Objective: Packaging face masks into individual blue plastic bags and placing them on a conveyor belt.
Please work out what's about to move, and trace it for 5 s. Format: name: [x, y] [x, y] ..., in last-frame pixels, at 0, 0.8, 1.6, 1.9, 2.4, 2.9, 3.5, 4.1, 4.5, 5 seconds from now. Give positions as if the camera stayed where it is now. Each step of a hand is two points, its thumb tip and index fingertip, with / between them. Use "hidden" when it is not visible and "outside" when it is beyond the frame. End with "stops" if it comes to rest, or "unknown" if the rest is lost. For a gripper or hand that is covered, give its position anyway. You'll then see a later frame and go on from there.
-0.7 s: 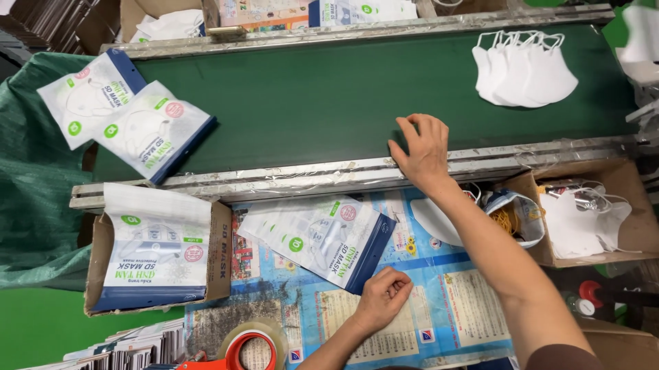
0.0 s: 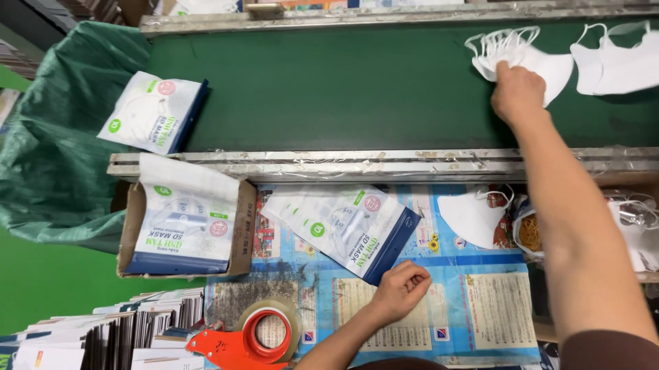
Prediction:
stack of white face masks: [527, 68] [424, 317] [440, 361] outside [472, 282] [465, 292] [466, 292] [468, 357] hidden hidden
white and blue plastic mask bag: [352, 227] [352, 227] [352, 227] [352, 227] [352, 228] [351, 223] [380, 242] [415, 287] [434, 345] [440, 350]
left hand: [426, 280]/[425, 279] [419, 330]/[411, 286] [429, 367]/[429, 328] [434, 359]/[437, 325] [400, 279]/[400, 264] [386, 266]/[390, 256] [419, 296]/[416, 294] [466, 357]/[451, 333] outside/[464, 340] [469, 360]/[456, 342]
right hand: [503, 83]/[503, 71] [427, 325]/[432, 283] [446, 341]/[448, 313] [432, 338]/[433, 307] [451, 286]/[443, 270] [431, 289]/[431, 270] [426, 294]/[425, 276] [447, 317]/[439, 297] [452, 349]/[452, 339] [460, 329]/[459, 309]

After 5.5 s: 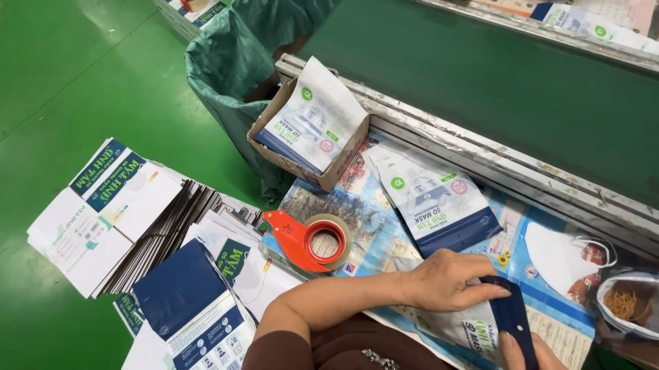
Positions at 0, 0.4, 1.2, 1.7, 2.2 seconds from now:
white and blue plastic mask bag: [472, 323] [481, 291] [327, 11] hidden hidden
left hand: [499, 296]/[497, 284] [481, 231]/[477, 227] [472, 302]/[473, 300] [477, 303]/[479, 300] [479, 302]/[478, 300]
right hand: [510, 337]/[513, 331] [583, 347]/[567, 336] [577, 170]/[593, 166] [574, 159]/[602, 153] [573, 156]/[604, 147]

